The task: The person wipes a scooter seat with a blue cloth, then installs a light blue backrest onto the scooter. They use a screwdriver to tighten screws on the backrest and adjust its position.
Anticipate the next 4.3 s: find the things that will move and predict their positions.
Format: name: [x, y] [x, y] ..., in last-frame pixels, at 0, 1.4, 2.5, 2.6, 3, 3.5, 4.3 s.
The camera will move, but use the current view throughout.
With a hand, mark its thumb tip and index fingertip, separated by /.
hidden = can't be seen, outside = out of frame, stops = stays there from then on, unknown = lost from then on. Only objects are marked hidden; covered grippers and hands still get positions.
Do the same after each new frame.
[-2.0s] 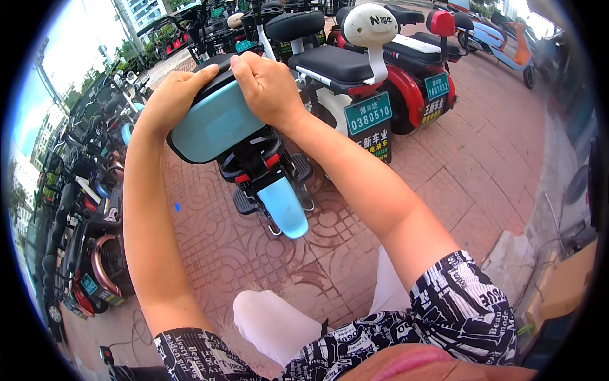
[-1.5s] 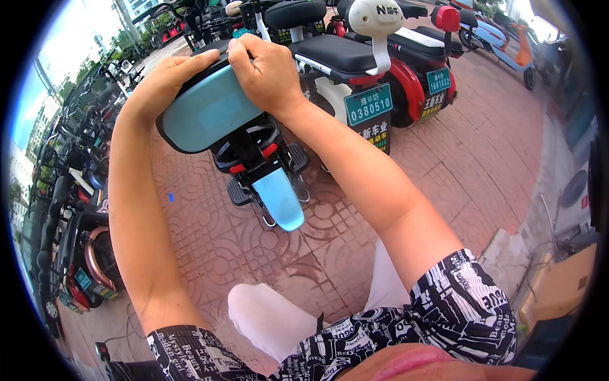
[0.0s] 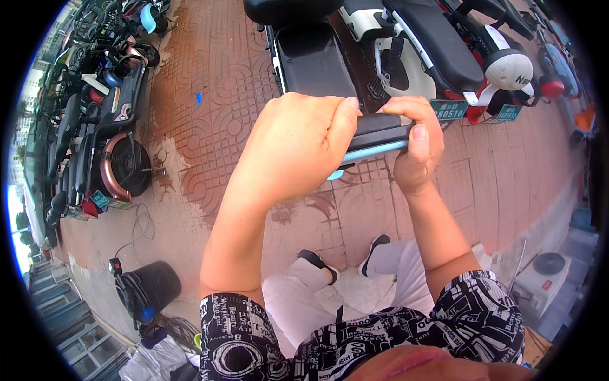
light blue and black scooter backrest: [362, 139] [358, 151] [357, 157] [357, 156] [357, 157] [356, 155] [348, 158]
left hand: [352, 105]/[348, 118] [349, 167]/[343, 144] [352, 173]/[331, 154] [353, 171]/[325, 157] [357, 171]/[328, 157] [360, 172]/[329, 156] [330, 183]/[303, 186]
right hand: [414, 128]/[391, 109] [386, 149]/[371, 140] [382, 160]/[361, 141] [381, 164]/[362, 142] [382, 163]/[364, 141] [381, 164]/[358, 144] [378, 146]/[358, 132]

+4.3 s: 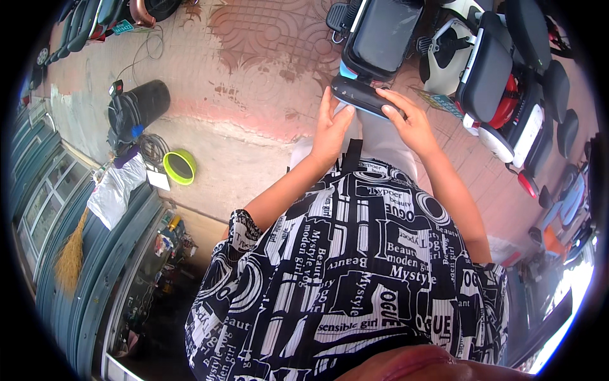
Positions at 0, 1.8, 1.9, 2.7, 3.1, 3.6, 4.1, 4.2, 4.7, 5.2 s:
light blue and black scooter backrest: [366, 99] [375, 98] [375, 97] [367, 94] [374, 92] [376, 82] hidden hidden hidden hidden
left hand: [349, 107]/[330, 88] [374, 95]/[346, 81] [375, 95]/[347, 81] [375, 94]/[345, 81] [363, 96]/[344, 82] [338, 199]/[340, 199] [339, 196]/[345, 194] [326, 200]/[331, 198] [250, 235]/[254, 229] [238, 237]/[242, 232]
right hand: [384, 109]/[381, 92] [390, 101]/[380, 85] [390, 102]/[380, 85] [392, 107]/[366, 77] [396, 98]/[370, 69] [364, 67]/[356, 45] [355, 53]/[350, 31] [325, 73]/[321, 54] [212, 176]/[211, 171] [166, 196]/[166, 194]

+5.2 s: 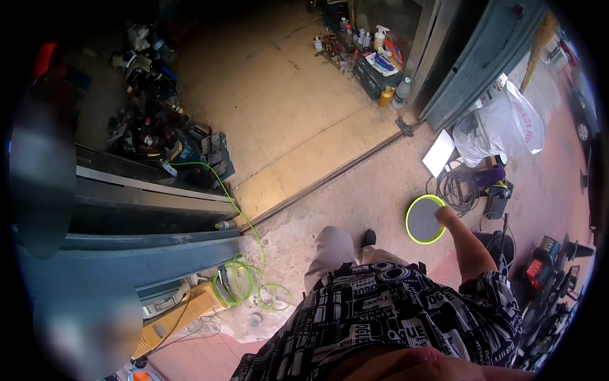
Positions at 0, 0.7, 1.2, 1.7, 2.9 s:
left hand: [335, 268]/[335, 269] [293, 156]/[296, 159] [296, 98]/[297, 97] [300, 51]/[302, 53] [308, 48]/[311, 48]
right hand: [451, 228]/[451, 225] [374, 135]/[375, 135] [358, 76]/[361, 81] [352, 64]/[354, 69] [324, 40]/[322, 45]

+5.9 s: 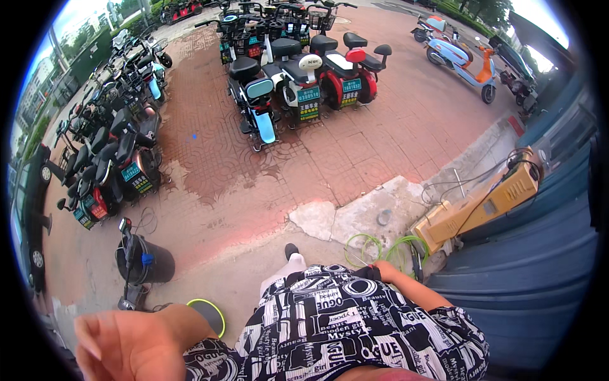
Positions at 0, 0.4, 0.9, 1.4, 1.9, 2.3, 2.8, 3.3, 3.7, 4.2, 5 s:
light blue and black scooter backrest: [259, 89] [259, 89] [259, 89] [259, 89] [269, 98] [269, 96] [271, 95] [270, 94] [268, 97] stops
red-handled screwdriver: hidden [346, 189] [323, 122] [299, 86] [288, 75] [284, 74] [276, 69] [274, 74] [276, 77] stops
right hand: [367, 272]/[373, 273] [349, 196]/[351, 199] [330, 123]/[333, 126] [306, 85]/[306, 84] [296, 69]/[294, 70] [291, 68]/[289, 70] [282, 62]/[281, 63] [283, 64]/[282, 67] [284, 70]/[284, 71] [283, 73]/[284, 74] [287, 77]/[284, 78]

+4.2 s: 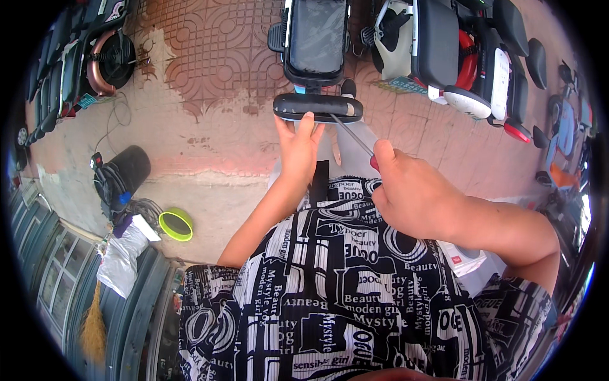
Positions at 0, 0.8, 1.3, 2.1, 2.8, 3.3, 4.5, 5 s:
red-handled screwdriver: [364, 148] [356, 145] [354, 148] [358, 146] [353, 143] [350, 145] [353, 141] [348, 137]
left hand: [309, 113]/[294, 102] [302, 116]/[286, 101] [298, 119]/[288, 104] [298, 110]/[289, 97] [292, 108]/[283, 96] [294, 116]/[288, 104] [283, 116]/[283, 107] [286, 112]/[282, 104]
right hand: [384, 187]/[389, 166] [381, 201]/[379, 175] [377, 203]/[378, 175] [379, 185]/[381, 166] [366, 189]/[373, 167] [367, 198]/[373, 177] [368, 195]/[371, 177] [350, 189]/[362, 164]

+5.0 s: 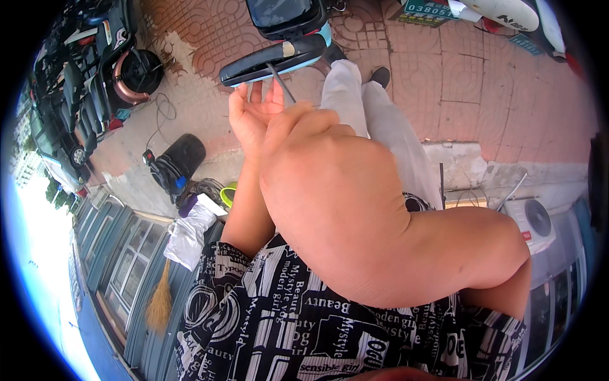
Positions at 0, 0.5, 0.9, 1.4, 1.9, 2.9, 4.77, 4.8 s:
red-handled screwdriver: [287, 93] [290, 98] [290, 100] [293, 97] [293, 81] [316, 92] [295, 81] [291, 79]
left hand: [242, 82]/[247, 73] [245, 86]/[248, 78] [242, 88]/[249, 83] [246, 76]/[251, 71] [257, 72]/[253, 68] [265, 74]/[266, 68] [265, 65]/[265, 62] [266, 64]/[264, 60]
right hand: [308, 164]/[321, 125] [325, 170]/[321, 122] [322, 171]/[316, 124] [331, 164]/[326, 119] [351, 126]/[351, 101] [375, 151]/[354, 108] [359, 126]/[337, 94] [360, 120]/[338, 90]

